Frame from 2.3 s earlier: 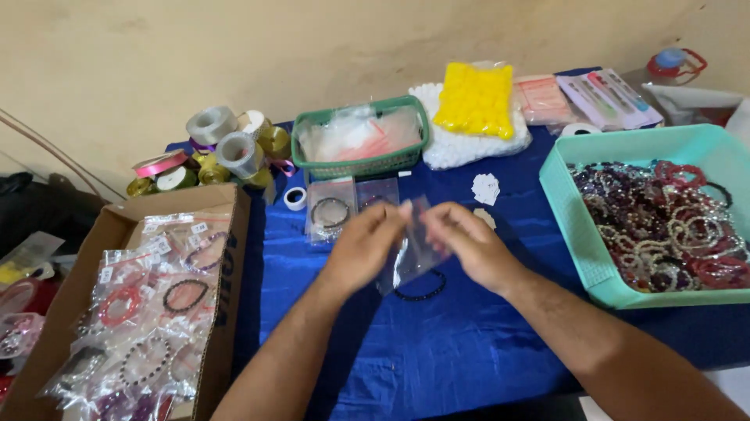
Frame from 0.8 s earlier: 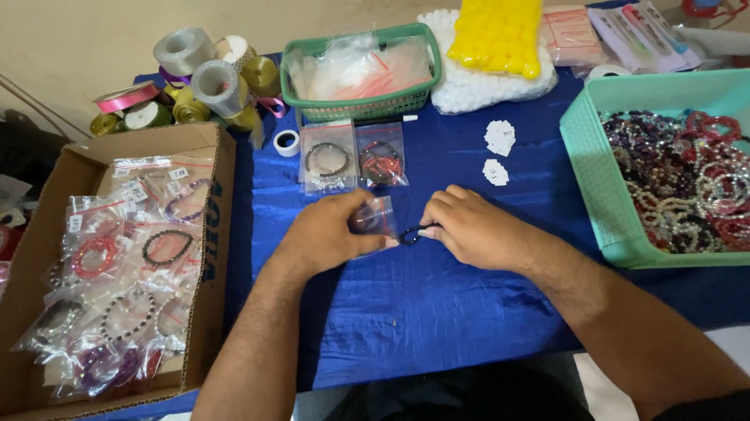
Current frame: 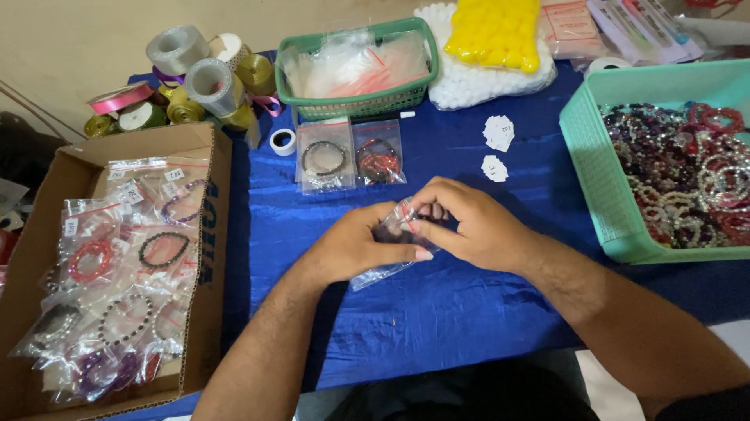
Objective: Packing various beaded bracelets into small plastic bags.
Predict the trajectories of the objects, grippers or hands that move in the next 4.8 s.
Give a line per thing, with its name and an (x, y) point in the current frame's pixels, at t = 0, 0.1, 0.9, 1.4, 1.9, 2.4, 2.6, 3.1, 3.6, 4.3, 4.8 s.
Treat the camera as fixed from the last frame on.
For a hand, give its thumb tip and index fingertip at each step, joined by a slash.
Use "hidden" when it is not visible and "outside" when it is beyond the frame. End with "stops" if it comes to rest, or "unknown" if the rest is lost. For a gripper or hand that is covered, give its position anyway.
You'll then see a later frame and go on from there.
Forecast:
small clear zip bag: (388, 243) (389, 244) (402, 234) (406, 231) (406, 221) (414, 224) (412, 228) (402, 239) (405, 235) (411, 234) (415, 228)
black beaded bracelet: (410, 225) (412, 223) (413, 223) (412, 250) (412, 246) (421, 247) (420, 251) (410, 257) (413, 256) (417, 254) (422, 251)
left hand: (423, 258)/(422, 233) (423, 259)/(426, 232) (404, 212)/(419, 211) (399, 209)/(416, 197) (385, 192)/(398, 191) (389, 200)/(395, 202) (389, 200)/(394, 203) (405, 214)/(404, 213) (403, 212)/(409, 207) (402, 207)/(410, 206) (393, 199)/(404, 197)
right hand: (416, 230)/(413, 215) (419, 228)/(422, 211) (436, 185)/(429, 191) (432, 201)/(430, 194) (432, 191)/(433, 195) (433, 198)/(437, 201) (427, 200)/(434, 204) (423, 211)/(425, 214) (425, 210)/(430, 210) (425, 205)/(430, 206) (419, 206)/(420, 206)

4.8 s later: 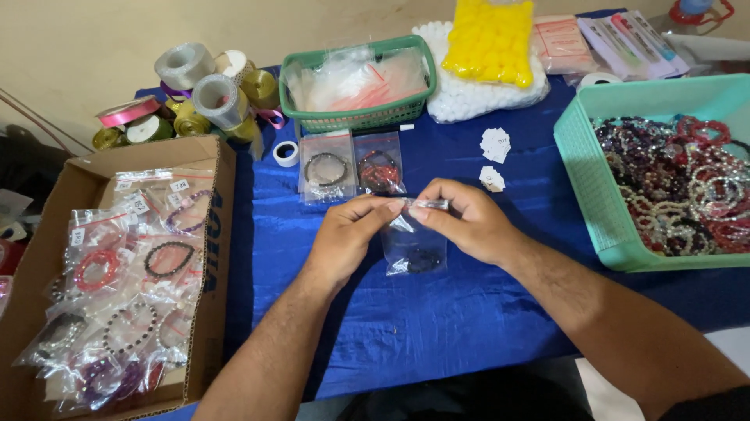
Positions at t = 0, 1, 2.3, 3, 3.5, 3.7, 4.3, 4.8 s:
small clear zip bag: (415, 237) (400, 226) (374, 162) (387, 159) stops
black beaded bracelet: (422, 260) (405, 253) (379, 181) (389, 175) stops
purple beaded bracelet: hidden hidden hidden hidden hidden hidden (631, 132) (622, 90)
left hand: (393, 209)/(404, 207) (372, 188)/(391, 194) (371, 215)/(366, 174) (391, 226)/(395, 192) (409, 234)/(413, 215) (412, 234)/(416, 219) stops
right hand: (419, 215)/(419, 215) (429, 201)/(417, 194) (382, 165)/(376, 135) (423, 139)/(419, 93) (648, 127)/(649, 110) (620, 161)/(623, 154) (643, 131)/(642, 130) (671, 62)/(667, 60)

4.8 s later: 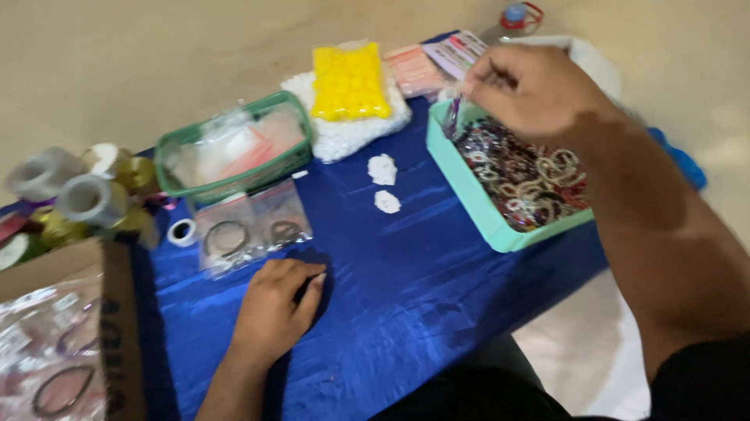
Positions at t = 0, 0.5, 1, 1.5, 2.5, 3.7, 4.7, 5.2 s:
purple beaded bracelet: (452, 116) (331, 255) (320, 289) (322, 294) (326, 280) hidden (347, 223) (340, 236)
small clear zip bag: hidden hidden hidden hidden hidden (317, 288) (296, 272) (321, 287)
left hand: (320, 280)/(320, 270) (318, 279)/(311, 252) (312, 287)/(304, 288) (293, 258)/(287, 258) (259, 136)/(257, 133) (320, 269)/(321, 262) (283, 248)/(295, 252) (319, 273)/(323, 267)
right hand: (475, 89)/(476, 86) (351, 242)/(350, 231) (328, 272)/(330, 265) (342, 271)/(327, 263) (349, 260)/(329, 248) (327, 255)/(338, 255) (339, 241)/(341, 224) (345, 253)/(331, 227)

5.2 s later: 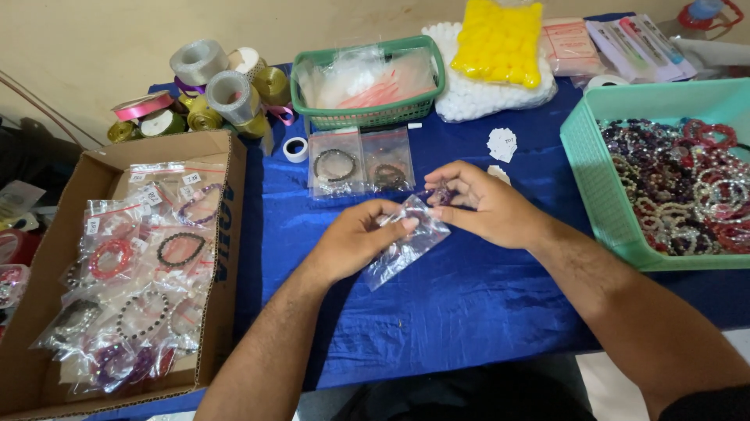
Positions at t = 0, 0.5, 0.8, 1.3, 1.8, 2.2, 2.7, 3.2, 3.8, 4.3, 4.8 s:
purple beaded bracelet: (436, 196) (422, 204) (421, 205) (419, 218) (417, 229) (417, 235) (414, 240) (420, 243) (416, 247) (420, 255) (423, 255)
small clear zip bag: (405, 240) (413, 244) (414, 240) (414, 238) (412, 232) (415, 221) (413, 222) (417, 227) (414, 230) (419, 236) (423, 239)
left hand: (410, 225)/(411, 222) (416, 230)/(409, 217) (415, 224)/(409, 211) (414, 225)/(415, 206) (413, 227)/(408, 203) (410, 216)/(404, 203) (387, 194)/(400, 199) (394, 195)/(399, 197) (390, 198)/(397, 200) (400, 206)/(403, 210) (401, 205)/(410, 207)
right hand: (439, 215)/(431, 185) (437, 215)/(431, 196) (445, 199)/(435, 198) (444, 209)/(440, 199) (434, 223)/(422, 209) (436, 199)/(435, 197) (435, 192)/(431, 194) (435, 191)/(431, 193) (435, 192)/(434, 199) (431, 204)/(431, 207) (421, 212)/(416, 215)

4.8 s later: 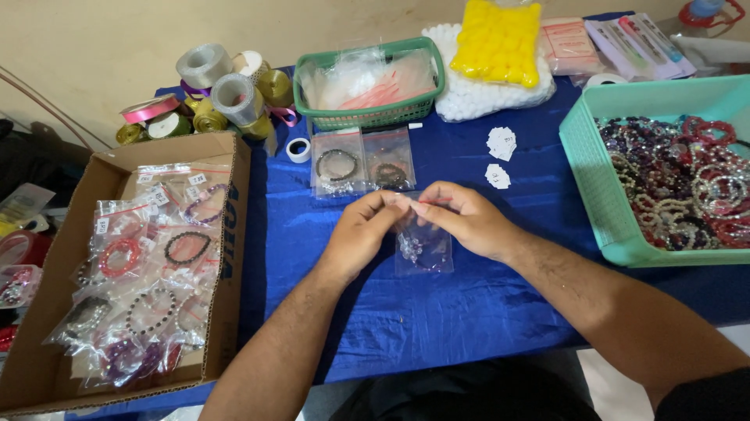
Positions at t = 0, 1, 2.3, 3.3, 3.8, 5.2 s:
purple beaded bracelet: (422, 253) (421, 236) (417, 179) (386, 176) (397, 166) (397, 166)
small clear zip bag: (422, 237) (419, 221) (413, 163) (386, 159) (395, 155) (395, 155)
left hand: (401, 204)/(410, 206) (396, 193)/(402, 199) (354, 175)/(340, 157) (380, 200)/(377, 176) (408, 214)/(409, 195) (425, 228)/(428, 213)
right hand: (421, 211)/(415, 214) (432, 190)/(429, 194) (429, 173)/(424, 153) (389, 167)/(379, 141) (513, 101)/(515, 58) (724, 58)/(734, 46)

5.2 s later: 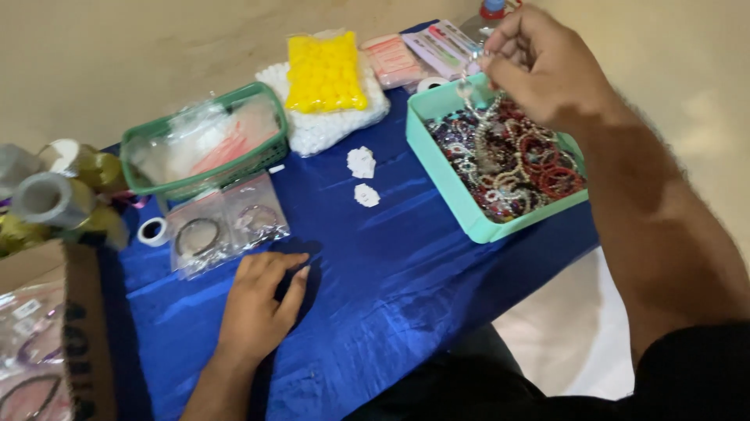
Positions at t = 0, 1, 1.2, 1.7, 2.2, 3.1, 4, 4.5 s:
long pearl bead strand: (478, 103) (283, 256) (279, 258) (293, 246) (296, 273) (297, 255) (296, 263) (284, 261)
left hand: (303, 274)/(302, 258) (225, 256)/(229, 269) (204, 245)/(211, 264) (292, 269)/(288, 261) (277, 265)/(259, 250) (283, 275)/(285, 264) (287, 264)/(298, 257) (275, 270)/(286, 261)
right hand: (487, 64)/(491, 53) (309, 205)/(340, 227) (323, 198)/(354, 220) (312, 263)/(264, 197) (303, 278)/(310, 293) (305, 260)/(291, 248) (311, 261)/(299, 278) (295, 259)/(290, 262)

